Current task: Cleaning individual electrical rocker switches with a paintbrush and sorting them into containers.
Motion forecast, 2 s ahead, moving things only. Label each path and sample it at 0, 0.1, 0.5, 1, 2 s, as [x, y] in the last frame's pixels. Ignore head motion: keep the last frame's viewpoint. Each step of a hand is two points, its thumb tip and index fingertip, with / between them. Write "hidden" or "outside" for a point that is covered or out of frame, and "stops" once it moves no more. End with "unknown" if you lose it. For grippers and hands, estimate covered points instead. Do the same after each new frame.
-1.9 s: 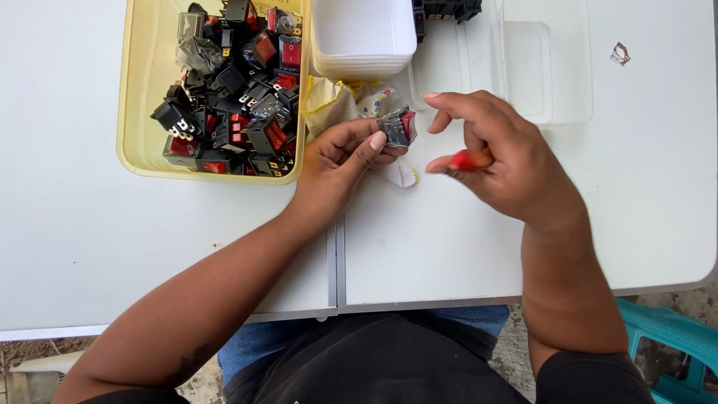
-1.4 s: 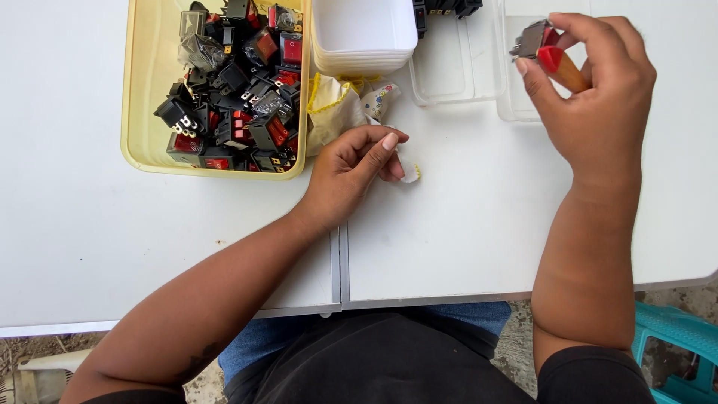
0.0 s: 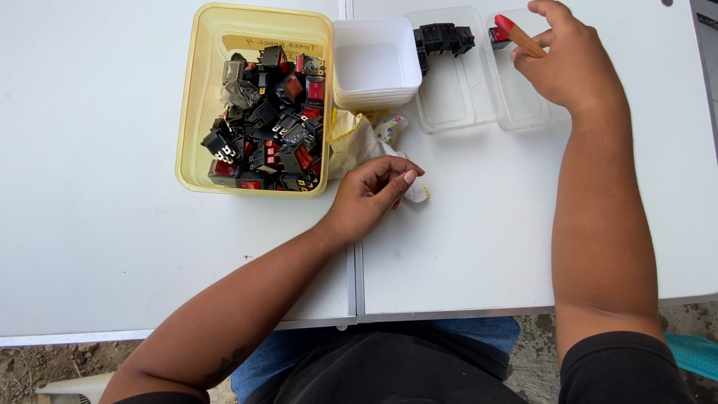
wooden paintbrush with red tip: [536, 50] [583, 41] [597, 96] [665, 101] [608, 121]
left hand: [411, 175]/[419, 176] [412, 174]/[419, 176] [412, 175]/[421, 175] [415, 178]/[422, 178] [426, 204]/[430, 201]
right hand: [520, 51]/[532, 11] [558, 40]/[567, 16] [561, 81]/[566, 103] [670, 53]/[642, 82] [602, 85]/[589, 98]

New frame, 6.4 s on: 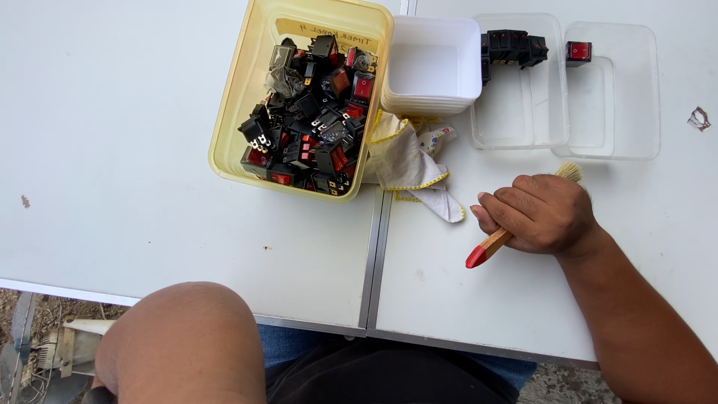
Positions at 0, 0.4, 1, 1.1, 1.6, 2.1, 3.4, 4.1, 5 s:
wooden paintbrush with red tip: [522, 217] [525, 216] [527, 220] [526, 219] [528, 220] [578, 205] [533, 201] [542, 193] [541, 184]
black and red rocker switch: [335, 131] [335, 131] [335, 131] [335, 131] [374, 126] [443, 116] [442, 134] stops
right hand: [477, 205]/[489, 201] [483, 204]/[491, 199] [485, 206]/[497, 207] [484, 206]/[495, 205] [488, 207]/[492, 198] [589, 230]/[545, 166] [531, 203]/[501, 188] [547, 187]/[512, 182] [544, 184]/[512, 179]

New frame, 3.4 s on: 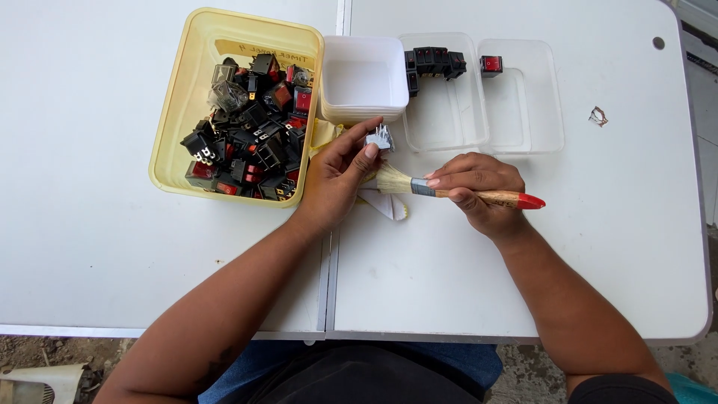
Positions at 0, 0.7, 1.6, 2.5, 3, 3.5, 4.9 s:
wooden paintbrush with red tip: [458, 192] [465, 185] [465, 177] [478, 180] [487, 191] [495, 190] [499, 164]
black and red rocker switch: [379, 139] [381, 143] [382, 143] [386, 167] [393, 170] [392, 164] [397, 163]
left hand: [373, 146]/[375, 119] [377, 152]/[379, 122] [383, 152]/[382, 125] [400, 179]/[398, 144] [398, 185]/[395, 155] [388, 178]/[384, 130] [392, 175]/[388, 152]
right hand: [455, 193]/[432, 184] [467, 178]/[441, 177] [465, 176]/[442, 175] [481, 156]/[460, 178] [492, 171]/[463, 187] [508, 168]/[469, 184] [520, 135]/[480, 160]

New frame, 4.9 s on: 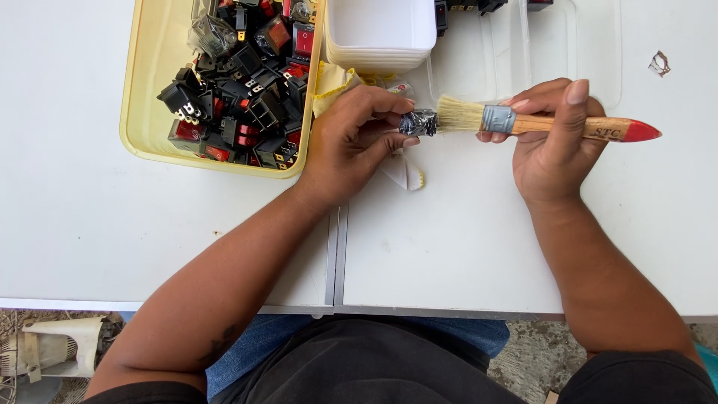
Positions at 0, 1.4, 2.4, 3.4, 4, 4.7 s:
wooden paintbrush with red tip: [545, 125] [516, 176] [525, 154] [533, 173] [543, 157] [533, 169]
black and red rocker switch: [418, 122] [410, 133] [410, 135] [413, 139] [418, 137] [419, 131]
left hand: [412, 137]/[408, 108] [407, 137]/[417, 122] [419, 146]/[418, 116] [420, 153]/[426, 120] [421, 151]/[429, 117] [424, 148]/[427, 109]
right hand: [580, 87]/[520, 119] [529, 157]/[485, 162] [550, 146]/[512, 134] [541, 135]/[496, 161] [579, 140]/[521, 143] [536, 131]/[493, 165]

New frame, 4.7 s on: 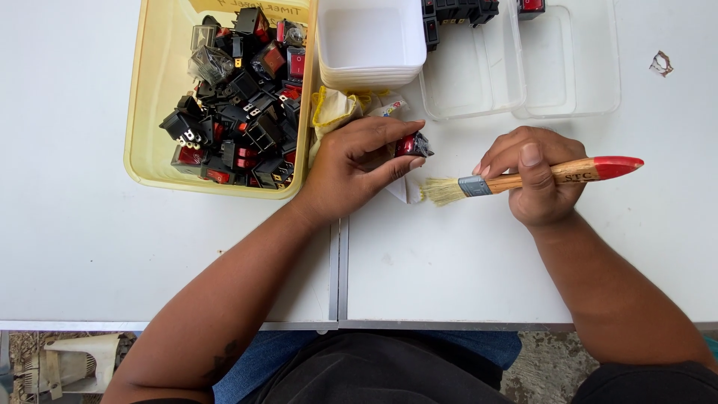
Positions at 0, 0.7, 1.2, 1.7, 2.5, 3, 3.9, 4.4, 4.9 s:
wooden paintbrush with red tip: [530, 180] [541, 155] [532, 138] [488, 214] [495, 204] [482, 204] [481, 203] [478, 203] [482, 198]
black and red rocker switch: [413, 146] [407, 137] [403, 132] stops
left hand: [418, 162]/[419, 124] [400, 135]/[407, 108] [393, 132]/[398, 107] [403, 131]/[398, 101] [396, 125]/[398, 102] [403, 137]/[398, 106] stops
right hand: [530, 141]/[490, 175] [579, 139]/[521, 140] [568, 114]/[513, 124] [469, 256]/[463, 207] [493, 212]/[478, 189] [470, 212]/[460, 188] [469, 210]/[459, 187] [466, 208]/[456, 187] [472, 197]/[461, 181]

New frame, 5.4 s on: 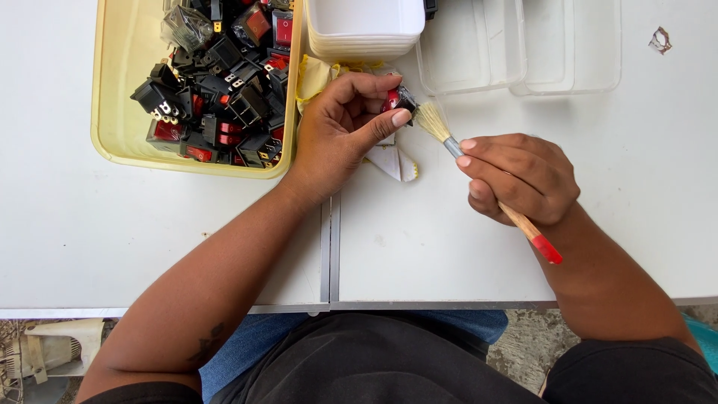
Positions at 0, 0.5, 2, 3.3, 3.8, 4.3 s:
wooden paintbrush with red tip: [486, 182] [495, 185] [489, 184] [526, 157] [518, 157] [517, 159]
right hand: [478, 179]/[465, 162] [486, 188]/[472, 170] [476, 183]/[465, 167] [533, 123]/[498, 136] [524, 125]/[492, 136] [522, 129]/[491, 138]

